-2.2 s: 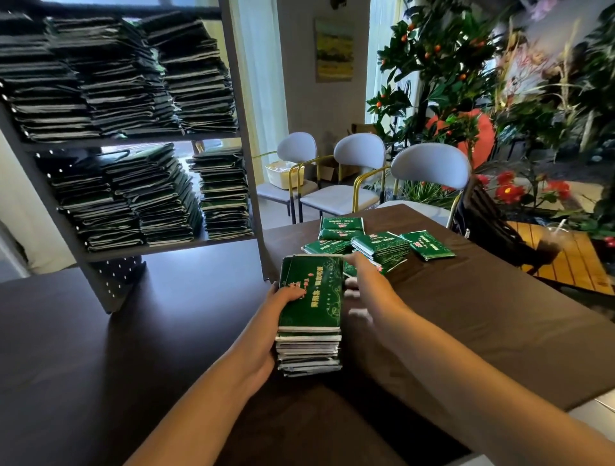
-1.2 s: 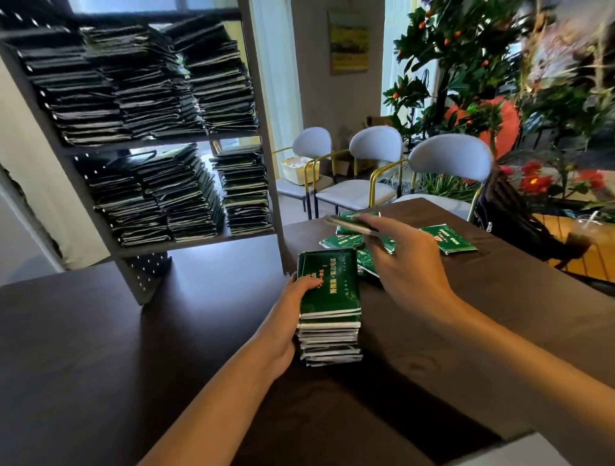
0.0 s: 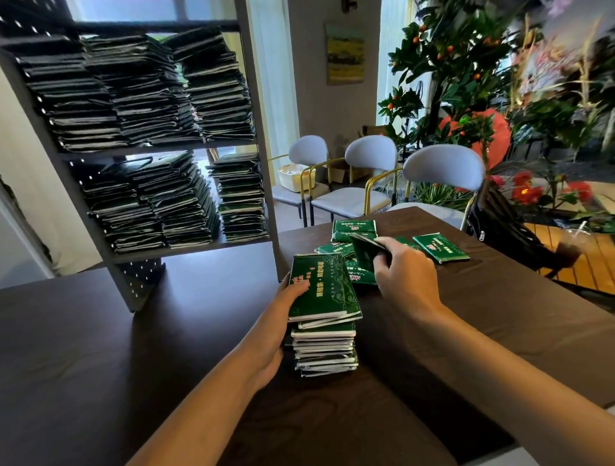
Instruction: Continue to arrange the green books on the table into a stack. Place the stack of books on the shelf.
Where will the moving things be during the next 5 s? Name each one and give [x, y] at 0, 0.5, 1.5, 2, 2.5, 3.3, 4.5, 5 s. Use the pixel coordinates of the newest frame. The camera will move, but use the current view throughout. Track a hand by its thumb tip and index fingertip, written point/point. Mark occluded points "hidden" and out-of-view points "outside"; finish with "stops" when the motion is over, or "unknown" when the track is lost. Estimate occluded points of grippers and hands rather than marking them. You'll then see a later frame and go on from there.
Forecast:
tall stack of green books: [324, 317] [324, 317] [326, 317] [317, 330] [291, 281] outside outside outside
green book: [369, 252] [315, 279] [322, 280] [317, 288] [290, 232] outside outside outside
left hand: [307, 282]/[321, 278] [292, 272]/[319, 280] [313, 284]/[327, 305] [312, 291]/[329, 313] [274, 231]/[310, 262] outside outside outside
right hand: [382, 253]/[376, 241] [324, 313]/[303, 293] [336, 270]/[317, 299] [324, 280]/[305, 314] [302, 220]/[273, 264] outside outside outside

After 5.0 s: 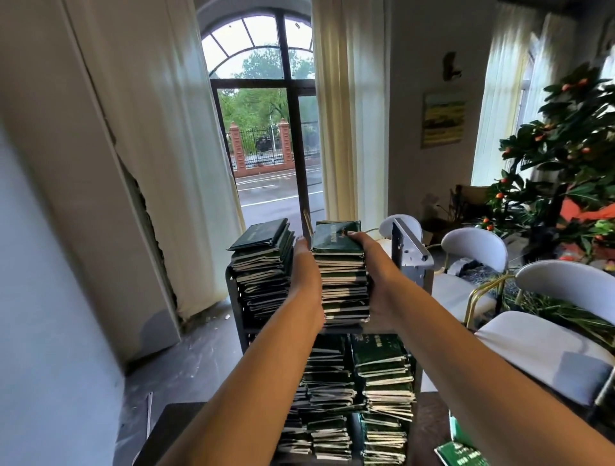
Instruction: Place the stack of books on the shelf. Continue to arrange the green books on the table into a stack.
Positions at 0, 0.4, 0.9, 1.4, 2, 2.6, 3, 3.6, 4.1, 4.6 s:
tall stack of green books: [340, 275] [334, 272] [328, 273] [331, 273] [322, 274] [321, 275] [321, 275] hidden hidden hidden
green book: [337, 237] [331, 235] [323, 235] [326, 233] [316, 233] [317, 235] [317, 235] hidden hidden hidden
left hand: [307, 235]/[342, 257] [323, 295]/[330, 290] [314, 315]/[317, 311] [306, 328]/[310, 328] [312, 332]/[316, 332] [317, 341]/[326, 348] [389, 424]/[399, 438] outside outside outside
right hand: [347, 236]/[329, 259] [339, 233]/[322, 254] [334, 232]/[316, 254] [335, 234]/[324, 254] [321, 230]/[312, 251] [365, 297]/[356, 303] [447, 454]/[445, 461] outside outside outside

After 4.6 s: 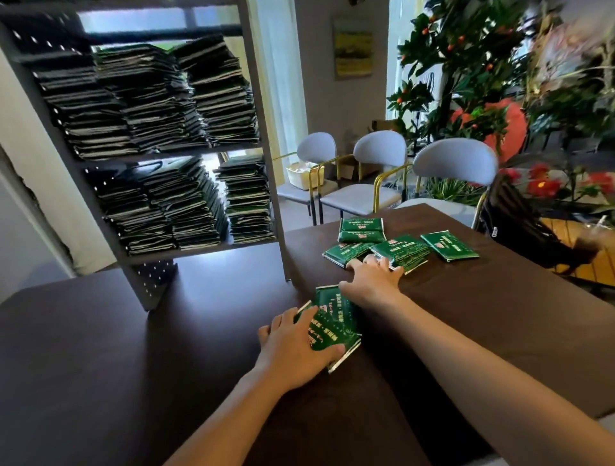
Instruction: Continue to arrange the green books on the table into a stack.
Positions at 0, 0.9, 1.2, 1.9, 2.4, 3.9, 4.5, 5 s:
short stack of green books: [329, 336] [311, 347] [307, 345] [351, 330] stops
green book: [333, 302] [334, 298] [332, 284] [315, 335] [315, 335] hidden hidden hidden
green book: [346, 253] [346, 253] [345, 253] [343, 254] [356, 284] [331, 324] [338, 322] hidden
green book: [401, 249] [401, 249] [401, 249] [401, 249] [401, 249] [404, 248] [363, 289] [344, 322]
left hand: [342, 341]/[316, 300] [317, 357]/[299, 309] [307, 357]/[293, 310] [315, 328]/[310, 304] [316, 329]/[309, 309] [331, 316]/[318, 318] [323, 296]/[319, 315] [328, 309]/[316, 317]
right hand: [343, 284]/[349, 269] [343, 288]/[329, 261] [343, 270]/[334, 247] [337, 272]/[337, 255] [346, 308]/[349, 303] [383, 268]/[389, 248] [376, 290]/[366, 278] [371, 278]/[368, 253]

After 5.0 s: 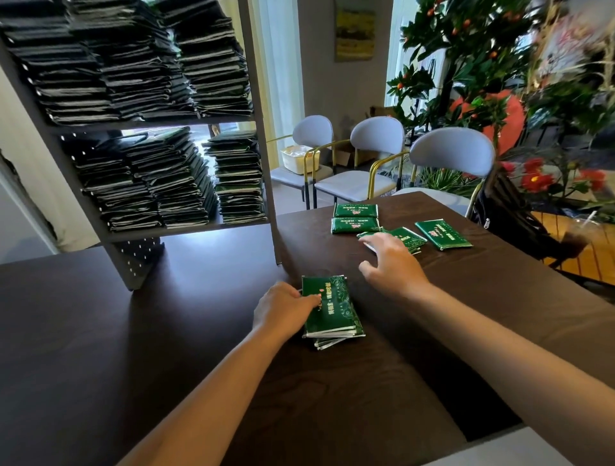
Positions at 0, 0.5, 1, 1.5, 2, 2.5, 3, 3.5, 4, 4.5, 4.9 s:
short stack of green books: [331, 313] [331, 313] [331, 313] [331, 313] [331, 313] [331, 313] [331, 313] [345, 310] [341, 309] [344, 309] [356, 310]
green book: [399, 239] [386, 260] [344, 299] [341, 305] [341, 305] [341, 305] hidden hidden hidden hidden hidden
green book: hidden [386, 242] [386, 242] [383, 240] [374, 262] [381, 286] [367, 298] [383, 323] [377, 324] [390, 298] [367, 309]
left hand: [317, 293]/[305, 301] [333, 296]/[317, 287] [323, 271]/[322, 290] [333, 287]/[319, 279] [333, 288]/[319, 282] [341, 296]/[314, 286] [329, 283]/[314, 288] [365, 288]/[338, 291] [341, 299]/[340, 302] [344, 303]/[344, 307] [366, 310]/[345, 295]
right hand: [363, 263]/[361, 238] [391, 265]/[386, 259] [359, 319]/[346, 303] [380, 267]/[382, 243] [377, 267]/[379, 262] [378, 305]/[385, 286] [354, 291]/[348, 278] [369, 310]/[370, 274] [357, 305]/[392, 274] [399, 292]/[406, 261] [371, 296]/[385, 274]

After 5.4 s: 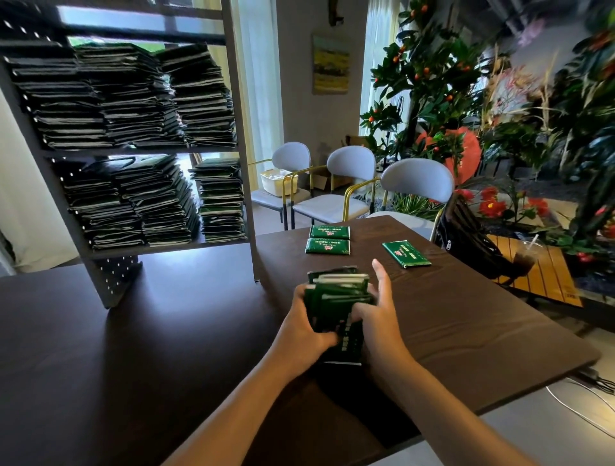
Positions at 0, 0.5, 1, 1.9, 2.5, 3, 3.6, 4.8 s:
green book: [338, 327] [344, 329] [338, 310] [339, 310] hidden hidden hidden hidden
green book: [406, 254] [406, 254] [406, 254] [361, 284] [334, 310] [339, 310] [342, 310] hidden
green book: [328, 247] [328, 247] [328, 247] [328, 247] [328, 247] [328, 247] [325, 257] [337, 306]
left hand: [340, 336]/[323, 285] [334, 340]/[329, 300] [335, 318]/[332, 314] [339, 316]/[315, 304] [324, 299]/[320, 306] [327, 306]/[315, 304] [327, 306]/[315, 305] [337, 289]/[306, 291]
right hand: [349, 319]/[369, 262] [352, 342]/[341, 296] [378, 267]/[388, 254] [374, 279]/[372, 276] [337, 299]/[325, 309] [334, 258]/[339, 242] [347, 263]/[347, 267] [349, 293]/[350, 287]

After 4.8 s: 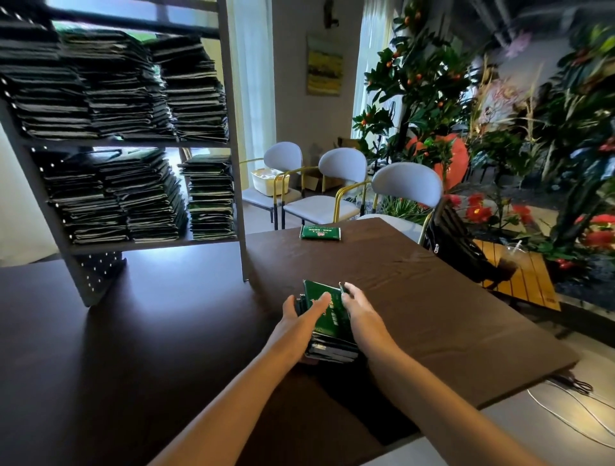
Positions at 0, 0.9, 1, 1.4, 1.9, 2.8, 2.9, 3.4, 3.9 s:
short stack of green books: [329, 325] [329, 315] [325, 318] [293, 296] [294, 296] [280, 334] [274, 340] [265, 339] [242, 331]
green book: [327, 307] [329, 319] [325, 322] [293, 286] [292, 283] [277, 324] [270, 331] hidden hidden
green book: [320, 233] [320, 233] [320, 233] [320, 233] [319, 233] [311, 312] [304, 310] [264, 326] [239, 347]
left hand: [327, 290]/[296, 292] [334, 349]/[321, 280] [335, 346]/[319, 287] [305, 289]/[297, 285] [303, 285]/[293, 287] [297, 320]/[274, 318] [293, 327]/[266, 320] [269, 315]/[257, 315] [248, 353]/[233, 296]
right hand: [339, 295]/[339, 288] [343, 329]/[355, 266] [341, 324]/[349, 267] [327, 258]/[328, 247] [305, 244]/[314, 230] [327, 323]/[321, 313] [316, 313]/[312, 301] [290, 307]/[284, 290] [258, 347]/[263, 274]

